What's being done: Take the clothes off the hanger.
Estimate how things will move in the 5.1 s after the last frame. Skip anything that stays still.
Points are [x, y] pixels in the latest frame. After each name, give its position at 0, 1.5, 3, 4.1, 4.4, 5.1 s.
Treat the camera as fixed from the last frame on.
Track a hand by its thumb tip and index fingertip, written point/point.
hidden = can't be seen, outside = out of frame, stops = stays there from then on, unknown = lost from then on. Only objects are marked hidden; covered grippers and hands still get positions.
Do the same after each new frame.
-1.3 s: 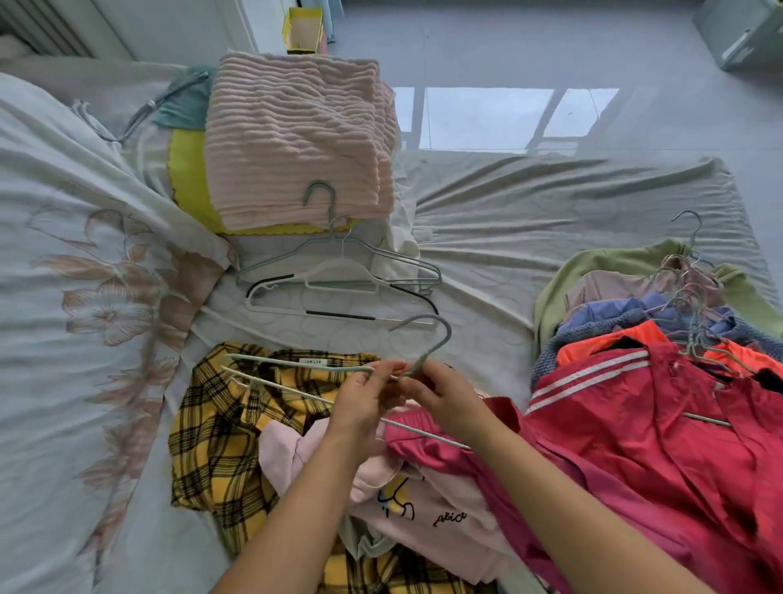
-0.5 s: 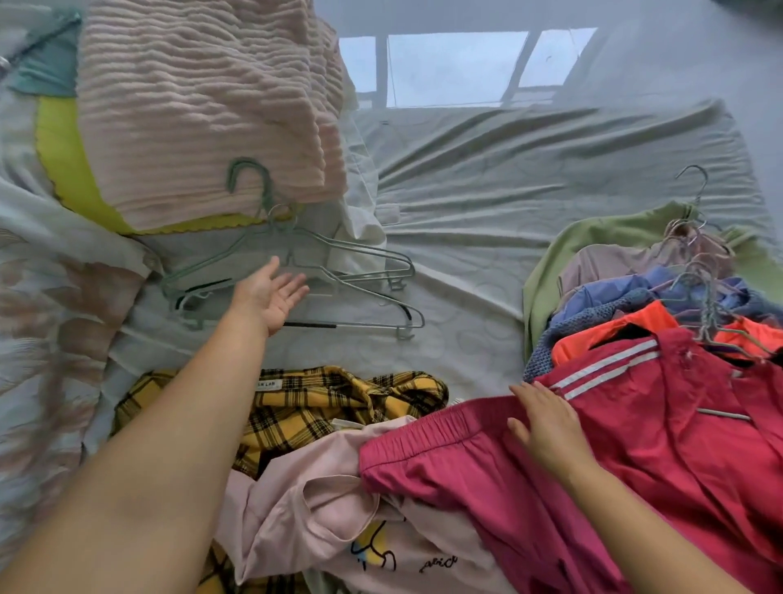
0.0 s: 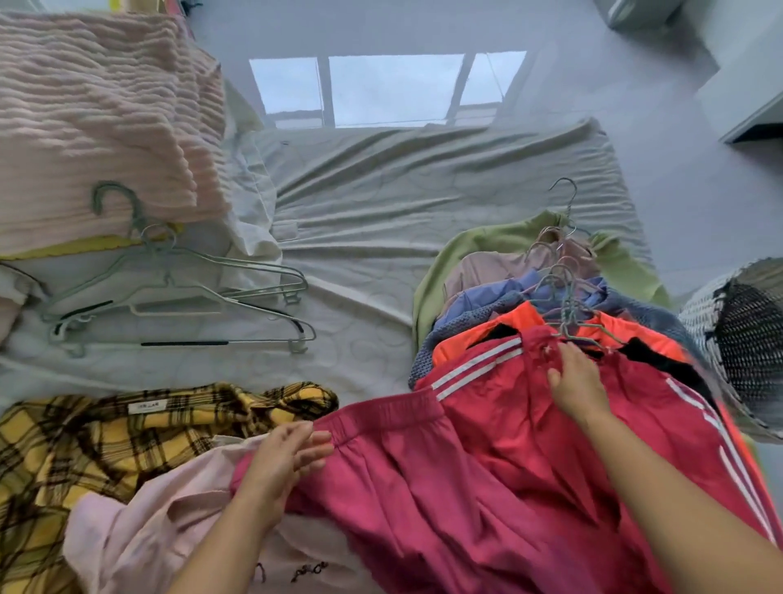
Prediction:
pale green wire hanger: [566, 342] [219, 482] [181, 321] [181, 321] [181, 321] hidden
pale green wire hanger: hidden [557, 327] [557, 327] [590, 361] [579, 422] outside
red jacket with white stripes: [587, 453] [266, 512] [268, 494] stops
black pants: [661, 365] [661, 365] [661, 365] [626, 452] [633, 509] outside
left hand: [312, 424]/[319, 427] outside [123, 273]/[144, 276] [402, 435]/[410, 436] [440, 421]/[395, 402] outside
right hand: [553, 376]/[562, 350] [183, 505]/[196, 529] [347, 411]/[361, 380] [567, 369]/[584, 371] [544, 389]/[561, 422] outside

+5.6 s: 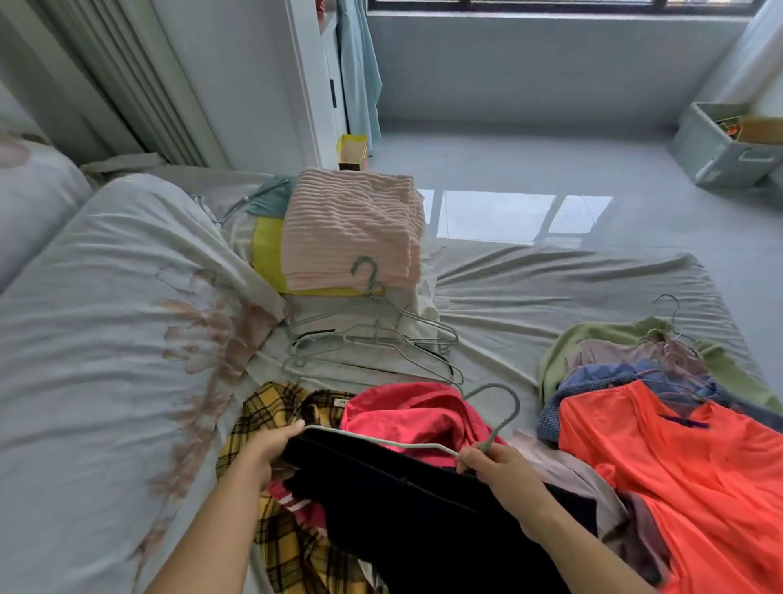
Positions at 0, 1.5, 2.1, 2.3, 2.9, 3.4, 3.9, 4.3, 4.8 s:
pale green wire hanger: [459, 456] [462, 418] [359, 378] [344, 340] [360, 357] [366, 365] stops
black pants: [428, 521] [424, 544] [413, 495] stops
neon orange shirt: [691, 472] [691, 472] [691, 472] [691, 472] [691, 472] [691, 472] [691, 472] [713, 505] [707, 516]
left hand: [308, 427]/[303, 449] [305, 459]/[304, 457] [356, 350]/[368, 352] [326, 312]/[341, 311] [363, 317]/[362, 332] [404, 305]/[398, 313] [515, 444]/[516, 437] [530, 460]/[527, 450] [538, 456]/[540, 453]
right hand: [458, 452]/[457, 476] [474, 409]/[484, 446] [368, 390]/[377, 360] [433, 401]/[455, 376] [467, 423]/[475, 407] [538, 457]/[545, 441] [708, 440]/[714, 421] [696, 410]/[706, 398] [700, 419]/[712, 417]

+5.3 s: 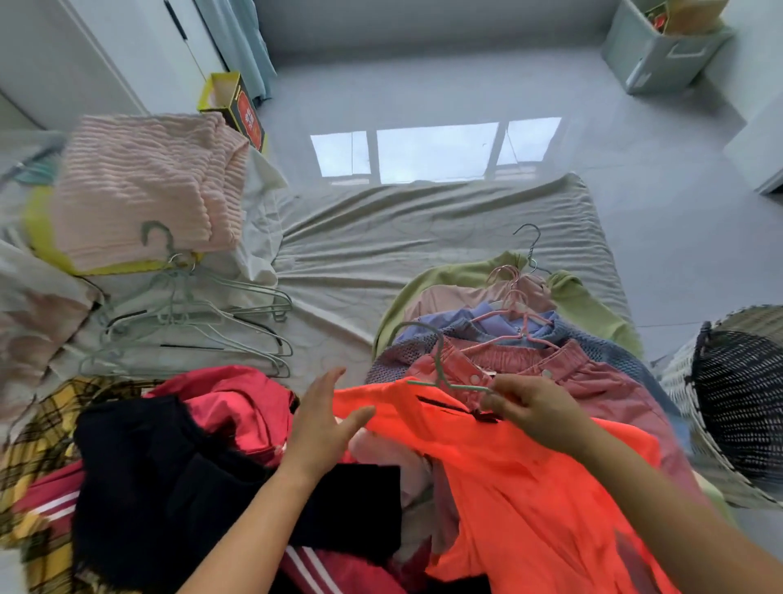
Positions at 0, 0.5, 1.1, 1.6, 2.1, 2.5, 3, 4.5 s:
pale green wire hanger: [450, 387] [278, 347] outside [79, 447] [75, 444] outside [4, 375] [177, 343]
neon orange shirt: [520, 484] [244, 515] outside [126, 503] [145, 486] [211, 474] [221, 486] [221, 486]
left hand: [379, 409]/[352, 374] [55, 379]/[99, 366] outside outside/[16, 416] outside/[11, 389] [48, 488]/[69, 453] outside [251, 415]/[255, 412]
right hand: [477, 396]/[486, 412] [284, 394]/[304, 416] outside [39, 460]/[43, 470] [53, 452]/[31, 474] outside/[6, 411] [176, 439]/[182, 408] [447, 424]/[457, 424]

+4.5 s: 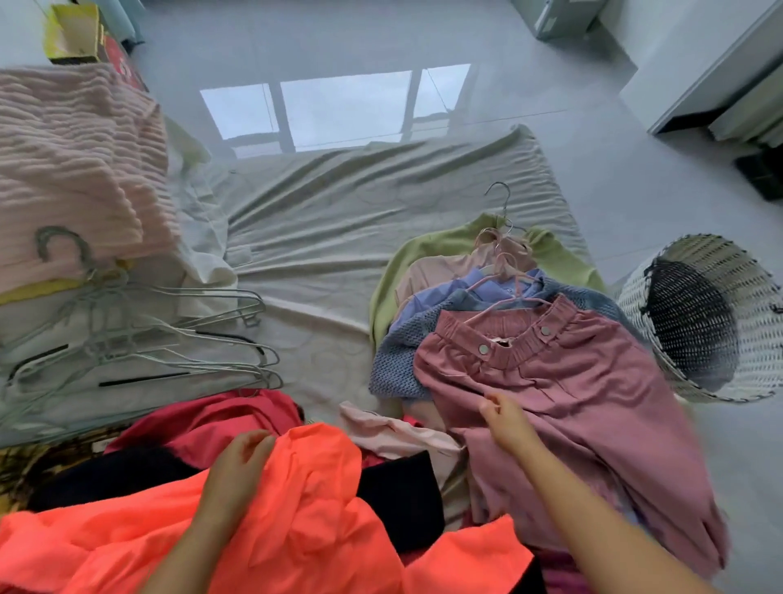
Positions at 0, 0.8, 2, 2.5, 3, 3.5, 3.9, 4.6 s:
dusty pink pants: [575, 416] [572, 413] outside outside outside [224, 585] [212, 545] [212, 545]
pink hanger: [511, 304] [526, 314] outside outside [185, 443] [26, 373] outside [90, 376]
left hand: [270, 447]/[271, 441] [393, 424]/[402, 425] outside outside outside outside/[73, 577] outside [2, 374]/outside
right hand: [478, 402]/[482, 398] [526, 318]/[538, 317] outside outside [215, 464]/[194, 516] [63, 321]/outside outside [269, 412]/[260, 427]

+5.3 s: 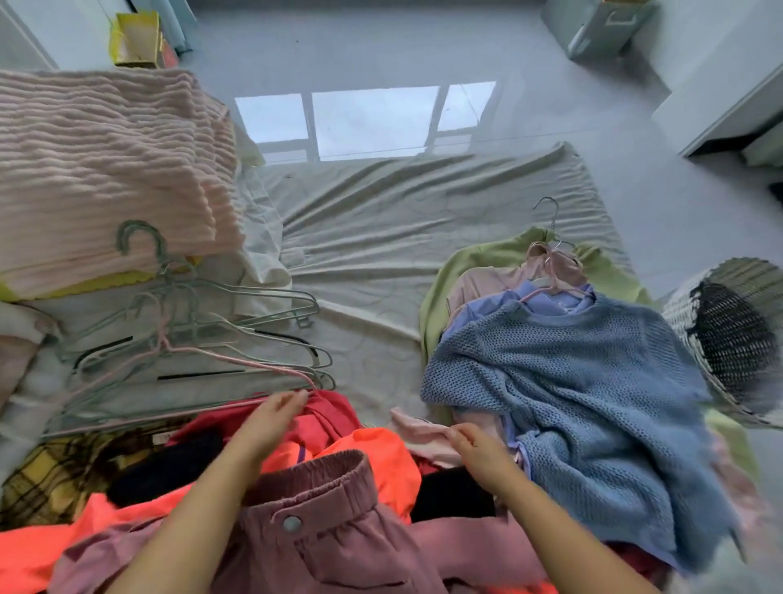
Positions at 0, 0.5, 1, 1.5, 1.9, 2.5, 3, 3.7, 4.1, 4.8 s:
blue knit top: [581, 410] [581, 410] [587, 404] [619, 432] [720, 572] outside [300, 593] [294, 527] [288, 501] [288, 501]
pink hanger: [553, 290] [553, 290] [555, 315] [577, 359] [597, 322] [189, 525] [318, 464] [224, 346] [314, 242] [205, 377]
left hand: [306, 390]/[311, 395] [386, 421]/[369, 416] [393, 463]/[392, 454] [400, 481]/[404, 476] [420, 490]/[322, 338] unknown
right hand: [449, 430]/[441, 437] [592, 331]/[600, 311] [586, 329]/[596, 329] [601, 362]/[643, 375] [688, 437]/outside unknown

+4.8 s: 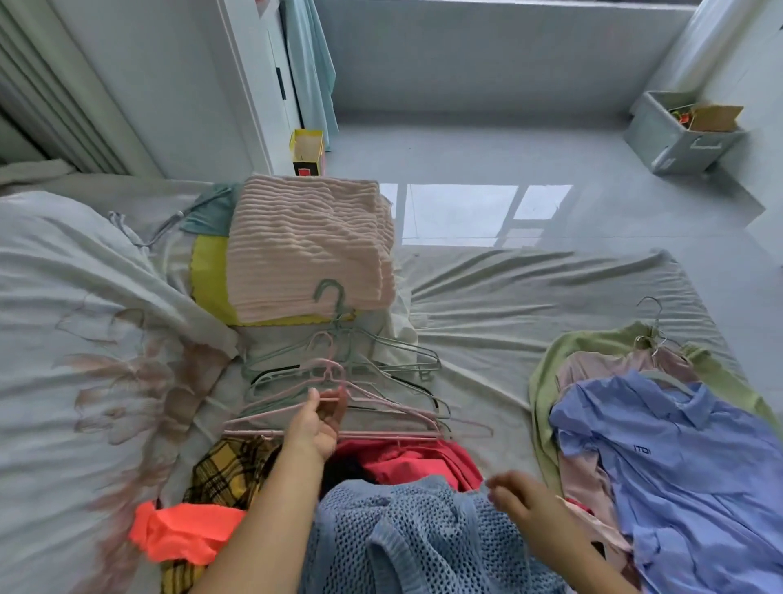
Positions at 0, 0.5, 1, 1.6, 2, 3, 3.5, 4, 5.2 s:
pink hanger: [343, 408] [306, 396] stops
lavender polo shirt: [679, 478] [679, 478] [679, 478] [707, 491] outside outside outside outside outside
white hanger with metal hook: [661, 376] [661, 376] [661, 376] [668, 389] [719, 396] [508, 469] [550, 469] [571, 473] [557, 490]
left hand: [314, 383]/[339, 388] [385, 403]/[396, 414] [549, 468]/[565, 480] [606, 501]/[594, 511] [660, 450]/[630, 452] [370, 474]/[346, 455] [526, 541]/[518, 538] [534, 487]/[542, 507] [523, 499]/[541, 531]
right hand: [492, 495]/[484, 489] [569, 515]/[562, 507] [702, 457]/[703, 444] [723, 425]/[724, 427] outside [507, 488]/[527, 537] [532, 480]/[550, 512] [558, 529]/[581, 519] [540, 534]/[550, 528]

